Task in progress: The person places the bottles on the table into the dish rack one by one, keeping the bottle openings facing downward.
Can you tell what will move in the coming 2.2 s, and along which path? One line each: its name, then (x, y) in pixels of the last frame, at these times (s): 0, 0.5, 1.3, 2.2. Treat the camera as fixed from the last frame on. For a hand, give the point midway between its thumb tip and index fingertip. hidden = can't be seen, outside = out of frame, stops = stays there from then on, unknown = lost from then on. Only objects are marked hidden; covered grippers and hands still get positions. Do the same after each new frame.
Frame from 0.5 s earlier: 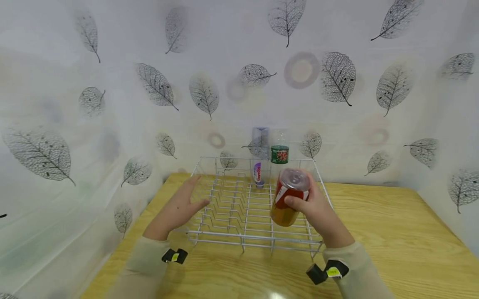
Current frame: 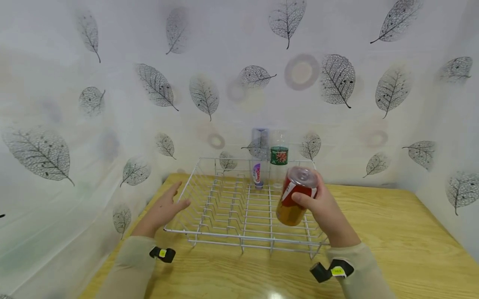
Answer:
red and amber plastic can: (296, 196) (308, 190) (316, 172) (298, 164)
right hand: (295, 180) (310, 176) (318, 157) (302, 150)

